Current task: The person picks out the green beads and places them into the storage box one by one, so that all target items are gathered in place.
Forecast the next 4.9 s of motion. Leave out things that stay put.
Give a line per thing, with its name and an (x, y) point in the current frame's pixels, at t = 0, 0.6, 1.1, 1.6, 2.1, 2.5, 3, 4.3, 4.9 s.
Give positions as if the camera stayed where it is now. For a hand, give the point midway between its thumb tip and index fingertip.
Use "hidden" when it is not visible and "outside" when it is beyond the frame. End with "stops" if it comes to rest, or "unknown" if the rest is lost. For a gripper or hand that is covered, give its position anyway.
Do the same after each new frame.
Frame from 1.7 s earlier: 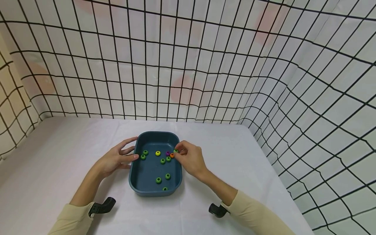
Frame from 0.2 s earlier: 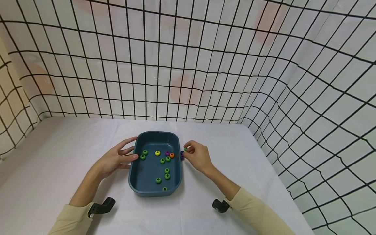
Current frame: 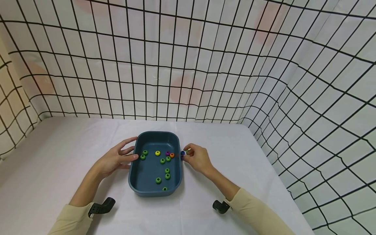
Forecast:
purple bead: (182, 158) (182, 158) (185, 157) (186, 152) (181, 145) (174, 148) (174, 152) (158, 167) (158, 167)
right hand: (187, 154) (187, 159) (187, 160) (187, 153) (182, 146) (176, 149) (175, 153) (181, 148) (189, 150)

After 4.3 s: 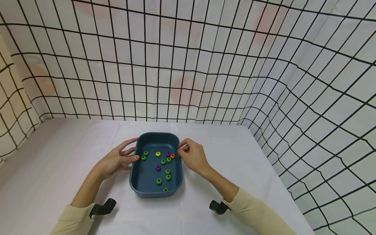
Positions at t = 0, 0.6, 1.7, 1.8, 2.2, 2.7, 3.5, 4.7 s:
blue bead: (183, 154) (183, 154) (183, 154) (183, 154) (183, 154) (184, 157) (183, 148) (172, 155)
right hand: (182, 148) (189, 151) (189, 153) (188, 153) (187, 154) (187, 158) (184, 149) (174, 155)

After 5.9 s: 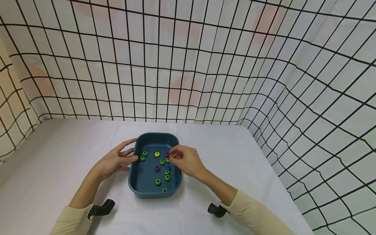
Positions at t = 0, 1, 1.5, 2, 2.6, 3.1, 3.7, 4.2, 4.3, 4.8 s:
green bead: (187, 153) (187, 153) (187, 153) (187, 153) (189, 155) (187, 153) (179, 143) (172, 147) (170, 150) (165, 156)
right hand: (173, 156) (190, 148) (188, 153) (188, 154) (190, 156) (188, 152) (180, 143) (172, 147) (170, 150) (165, 157)

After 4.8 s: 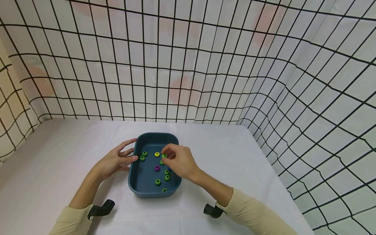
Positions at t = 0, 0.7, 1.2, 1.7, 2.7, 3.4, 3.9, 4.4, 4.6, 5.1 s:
green bead: (164, 156) (167, 162) (168, 162) (162, 166) stops
right hand: (165, 157) (168, 162) (169, 162) (169, 161) (181, 147) (191, 148) (190, 148) (188, 149) stops

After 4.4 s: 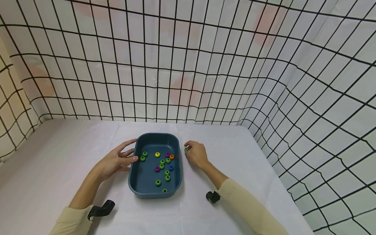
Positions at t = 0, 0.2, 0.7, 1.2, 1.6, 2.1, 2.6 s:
green bead: (186, 149) (186, 150) (186, 151) (188, 142) (187, 137) (171, 151) (166, 161)
right hand: (188, 149) (188, 150) (187, 151) (189, 143) (188, 138) (172, 151) (167, 161)

